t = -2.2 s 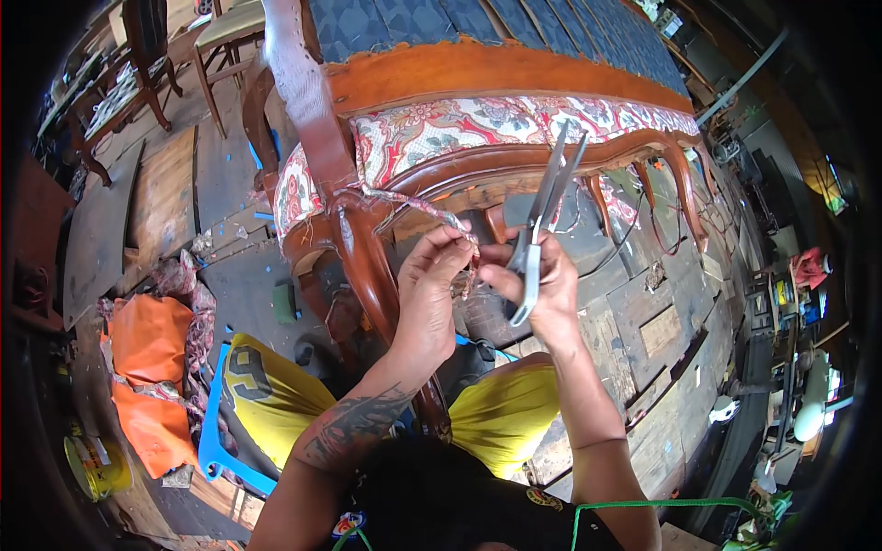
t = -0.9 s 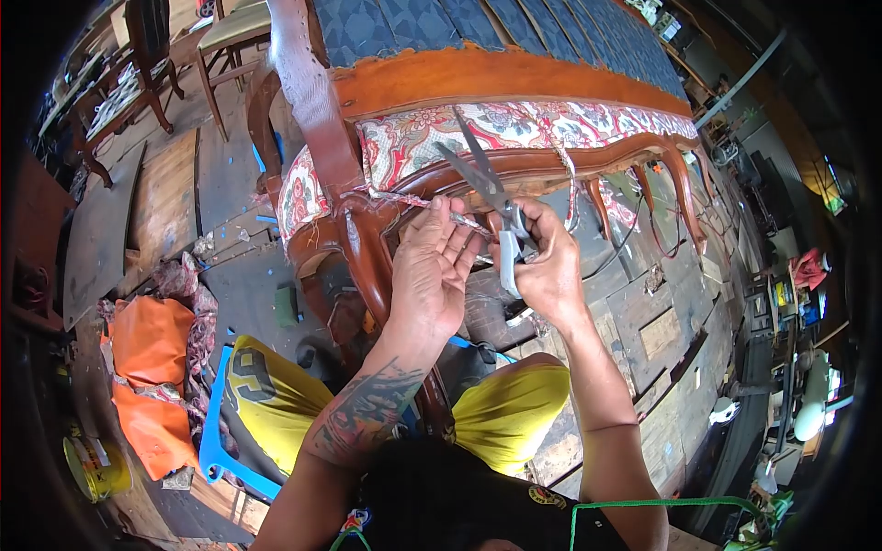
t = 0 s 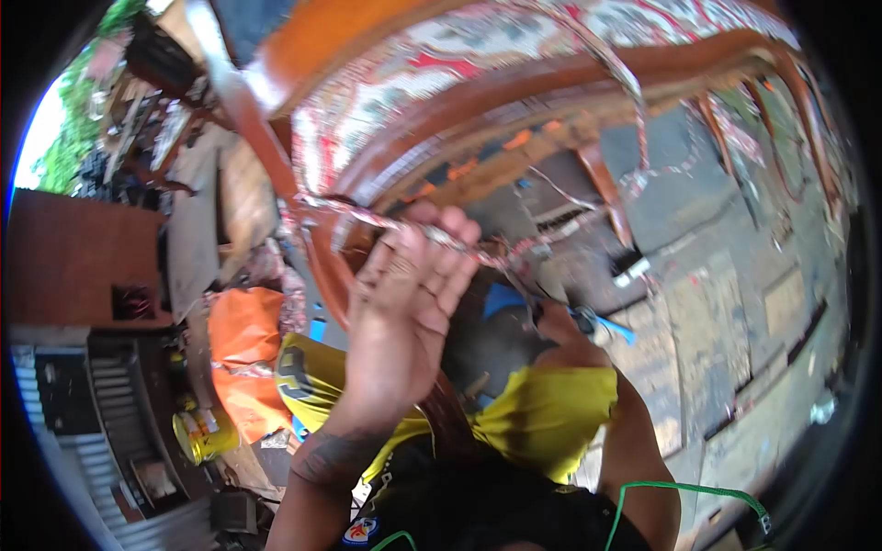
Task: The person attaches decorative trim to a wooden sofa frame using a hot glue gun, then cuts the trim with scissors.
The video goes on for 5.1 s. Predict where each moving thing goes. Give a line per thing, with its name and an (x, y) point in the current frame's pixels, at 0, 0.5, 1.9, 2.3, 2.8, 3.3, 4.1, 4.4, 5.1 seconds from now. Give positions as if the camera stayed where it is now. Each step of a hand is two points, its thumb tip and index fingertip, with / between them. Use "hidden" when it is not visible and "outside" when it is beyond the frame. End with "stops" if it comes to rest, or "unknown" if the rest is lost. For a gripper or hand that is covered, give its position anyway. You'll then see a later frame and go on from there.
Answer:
large grey-handled scissors: (531, 299) (527, 318) stops
floral fabric trim cord: (462, 248) (386, 276) (396, 151) (390, 130) (384, 243) (440, 270) stops
left hand: (407, 234)/(432, 211) (360, 480)/(376, 437) (295, 213)/(293, 202) (300, 221)/(291, 210) (304, 216)/(282, 196) (321, 213)/(290, 185) (268, 230)/(239, 186) (266, 231)/(235, 191) (277, 228)/(247, 189)
right hand: (530, 321)/(538, 309) (573, 325)/(576, 322) (365, 155)/(371, 142) (349, 124)/(351, 116) (356, 298)/(318, 286) (561, 313)/(564, 287) (569, 277)/(571, 266) (492, 306)/(491, 298) (463, 267)/(481, 268)

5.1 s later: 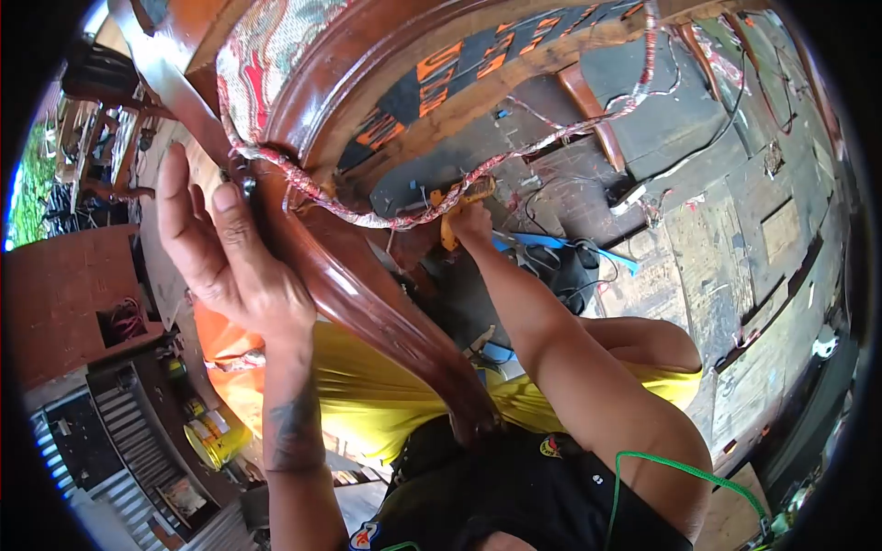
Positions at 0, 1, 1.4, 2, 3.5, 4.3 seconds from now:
yellow hot glue gun: (459, 201) (519, 197) (580, 213) hidden (296, 52) (256, 86)
left hand: (213, 192)/(172, 155) (210, 206)/(171, 178) (157, 215)/(127, 190) (286, 302)/(316, 219) (578, 181)/(519, 74) (543, 248)/(456, 44)
right hand: (448, 209)/(467, 207) (511, 196)/(504, 188) (546, 200)/(550, 186) (678, 423)/(616, 234) (345, 68)/(430, 108) (353, 142)/(404, 145)

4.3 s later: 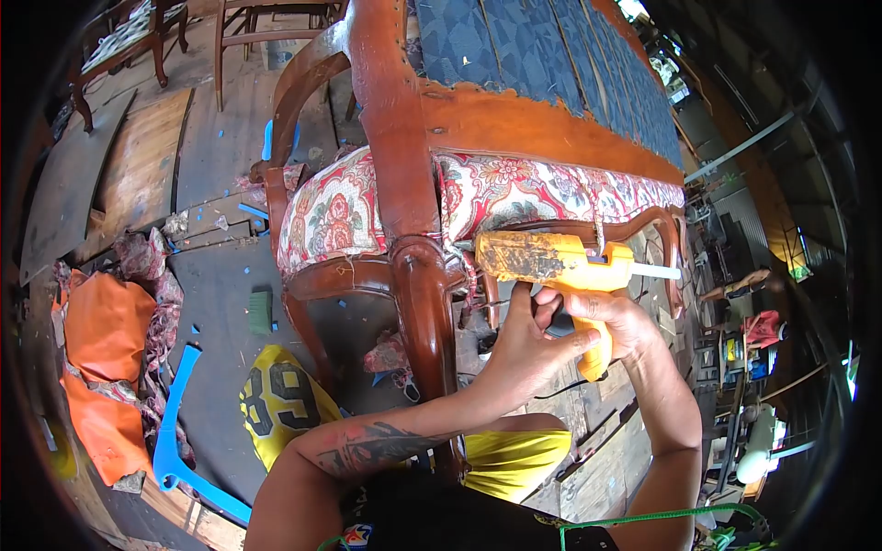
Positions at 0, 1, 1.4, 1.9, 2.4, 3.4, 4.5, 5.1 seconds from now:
yellow hot glue gun: (562, 267) (559, 268) (561, 267) (564, 266) (568, 265) (573, 262) (583, 262) (588, 263)
left hand: (593, 331)/(563, 271) (589, 322)/(575, 285) (592, 320)/(579, 285) (594, 320)/(585, 290) (599, 317)/(589, 288) (603, 315)/(594, 278) (610, 316)/(602, 289) (613, 318)/(612, 284)
right hand: (571, 298)/(541, 296) (565, 279)/(550, 300) (566, 282)/(551, 301) (567, 281)/(557, 302) (569, 283)/(560, 302) (574, 282)/(568, 303) (587, 282)/(569, 288) (590, 283)/(575, 289)

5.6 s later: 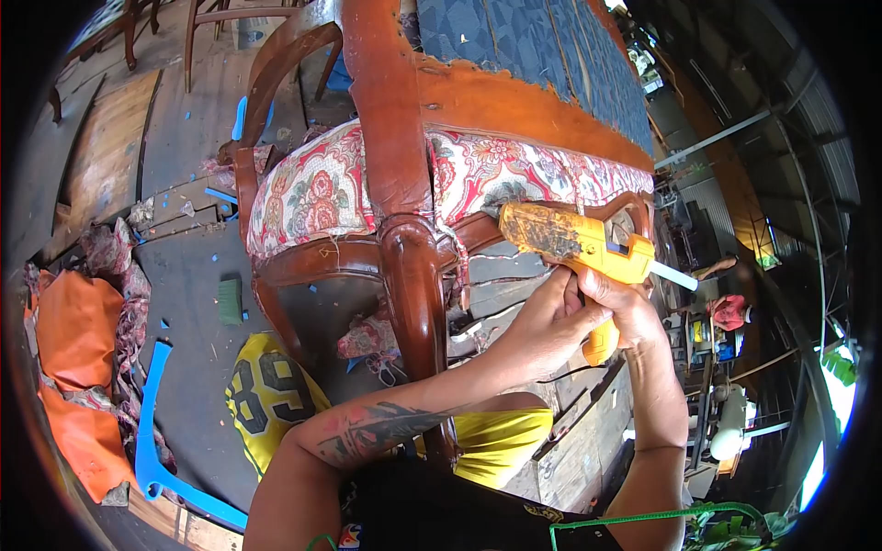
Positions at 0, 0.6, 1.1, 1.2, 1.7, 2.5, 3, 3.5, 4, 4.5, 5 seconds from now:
yellow hot glue gun: (579, 247) (580, 247) (658, 255) (707, 281) (554, 350) (517, 372) stops
floral fabric trim cord: (462, 270) (462, 270) (462, 270) (462, 270) (462, 270) (462, 270) (443, 271) (474, 227) (482, 246) (476, 243) (473, 236)
left hand: (608, 302)/(608, 271) (609, 306)/(610, 274) (603, 328)/(590, 285) (591, 316)/(590, 290) (272, 142)/(296, 89) (421, 219)/(436, 206) (437, 234)/(451, 220) (434, 242)/(447, 226) stops
right hand: (581, 271)/(567, 282) (582, 270)/(567, 282) (640, 285)/(622, 274) (706, 302)/(671, 286) (542, 347)/(566, 352) (544, 297)/(547, 281) (465, 288)/(462, 271) (525, 239)/(515, 228) (514, 223)/(495, 229) (511, 243)/(500, 247) (522, 243)/(508, 234)

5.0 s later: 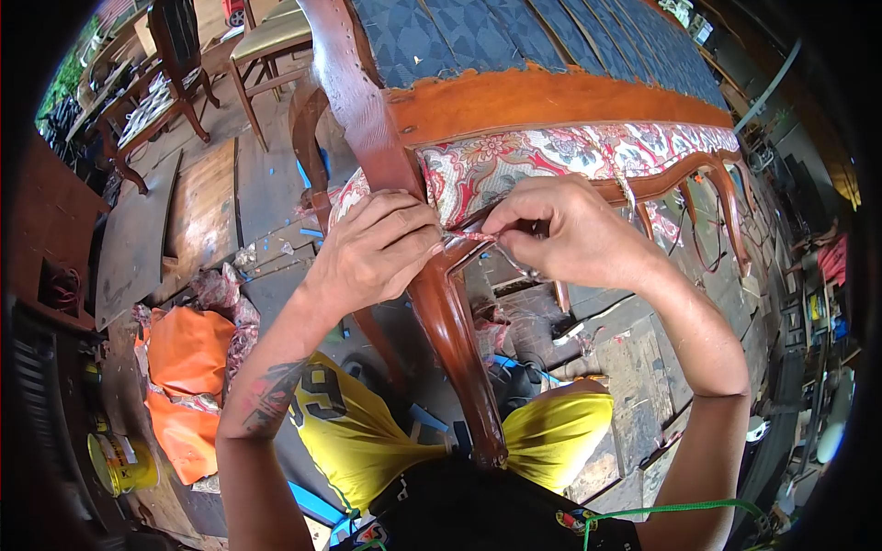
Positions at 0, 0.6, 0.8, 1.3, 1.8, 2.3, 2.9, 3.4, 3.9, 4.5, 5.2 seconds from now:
floral fabric trim cord: (489, 237) (471, 219) (468, 214) (468, 211) (468, 212) (464, 215) (464, 215) (466, 212) (464, 210) (467, 214) (466, 222)
right hand: (509, 236)/(494, 230) (509, 217)/(490, 210) (502, 212)/(484, 207) (493, 201)/(477, 197) (504, 208)/(485, 204) (506, 211)/(486, 206) (506, 208)/(487, 205) (506, 203)/(487, 201) (503, 201)/(485, 198) (510, 207)/(486, 204) (470, 195)/(445, 192)

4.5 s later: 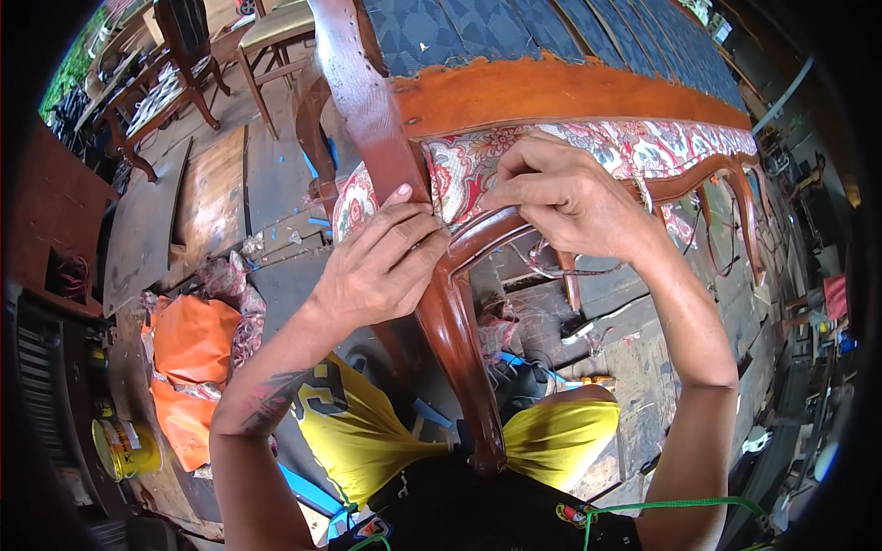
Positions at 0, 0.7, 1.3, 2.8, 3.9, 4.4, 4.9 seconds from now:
left hand: (425, 251)/(442, 234) (432, 255)/(447, 234) (429, 253)/(442, 234) (429, 257)/(443, 235) (444, 265)/(444, 235) stops
right hand: (521, 207)/(495, 203) (478, 193)/(451, 189) (513, 201)/(491, 199) (516, 213)/(495, 205) (515, 229)/(498, 203) (515, 239)/(500, 206) (522, 226)/(492, 205)

